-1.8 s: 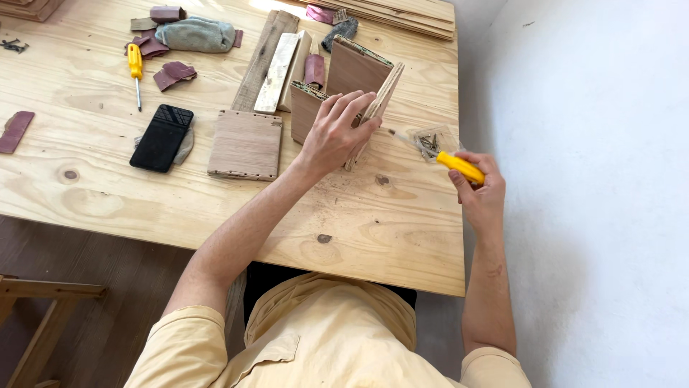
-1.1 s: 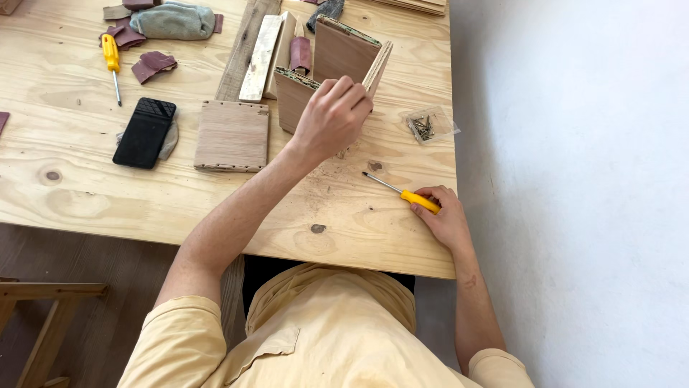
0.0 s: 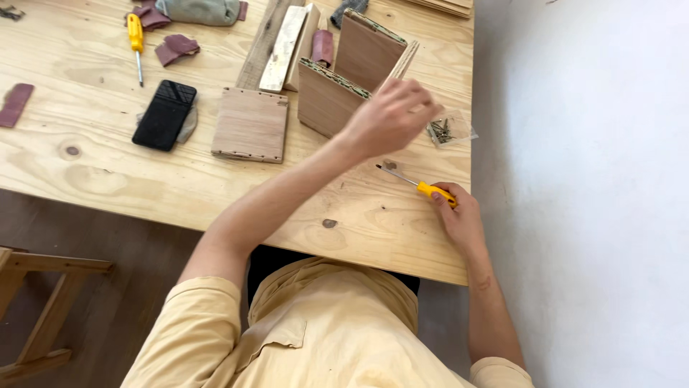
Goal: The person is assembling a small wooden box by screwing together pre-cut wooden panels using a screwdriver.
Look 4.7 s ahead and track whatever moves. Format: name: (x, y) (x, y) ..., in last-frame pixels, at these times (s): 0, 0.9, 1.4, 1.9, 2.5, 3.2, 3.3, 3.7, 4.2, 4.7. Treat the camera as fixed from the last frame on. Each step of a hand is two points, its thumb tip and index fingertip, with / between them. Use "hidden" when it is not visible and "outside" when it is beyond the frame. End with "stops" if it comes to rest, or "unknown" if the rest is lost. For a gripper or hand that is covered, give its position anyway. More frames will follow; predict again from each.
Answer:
yellow-handled screwdriver: (424, 188) (412, 171) (414, 169) (411, 171) (412, 171) (407, 179) (408, 181) (411, 186) (412, 185) (423, 158)
left hand: (420, 112)/(435, 108) (379, 128)/(354, 77) (379, 127)/(354, 78) (379, 128)/(352, 78) stops
right hand: (435, 191)/(434, 187) (424, 172)/(418, 177) (416, 182)/(425, 167) (426, 173)/(432, 165) (418, 183)/(432, 165) (392, 170)/(390, 163) (372, 154)/(371, 155) (389, 151)/(392, 146) (417, 198)/(422, 175) (433, 168)/(430, 155)

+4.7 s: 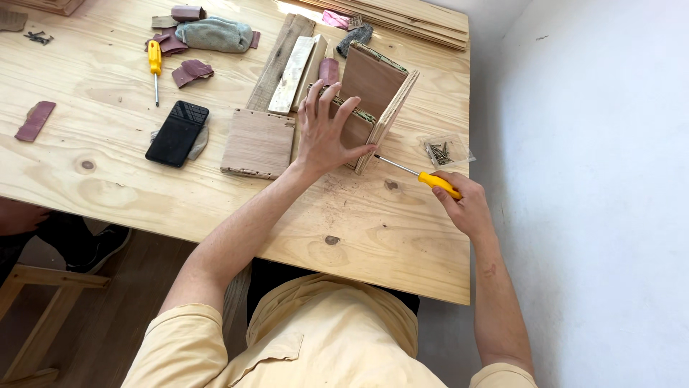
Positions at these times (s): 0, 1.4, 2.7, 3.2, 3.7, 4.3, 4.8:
left hand: (377, 148)/(358, 98) (378, 146)/(361, 104) (392, 116)/(398, 105) stops
right hand: (434, 187)/(432, 175) (424, 189)/(433, 182) (421, 195)/(429, 199) (421, 188)/(428, 200) (419, 195)/(424, 189) (417, 183)/(418, 185) (419, 181)/(427, 173)

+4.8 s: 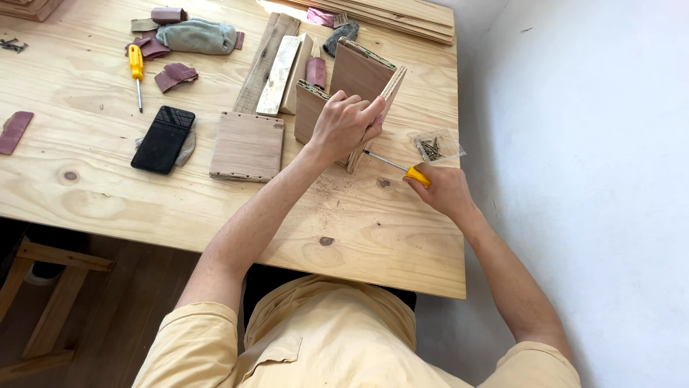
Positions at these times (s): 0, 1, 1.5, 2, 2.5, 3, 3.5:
right hand: (410, 177)/(417, 167) (406, 180)/(408, 191) (406, 172)/(405, 195) (404, 184)/(403, 191) (410, 174)/(427, 171) (406, 170)/(411, 189) (408, 173)/(405, 191)

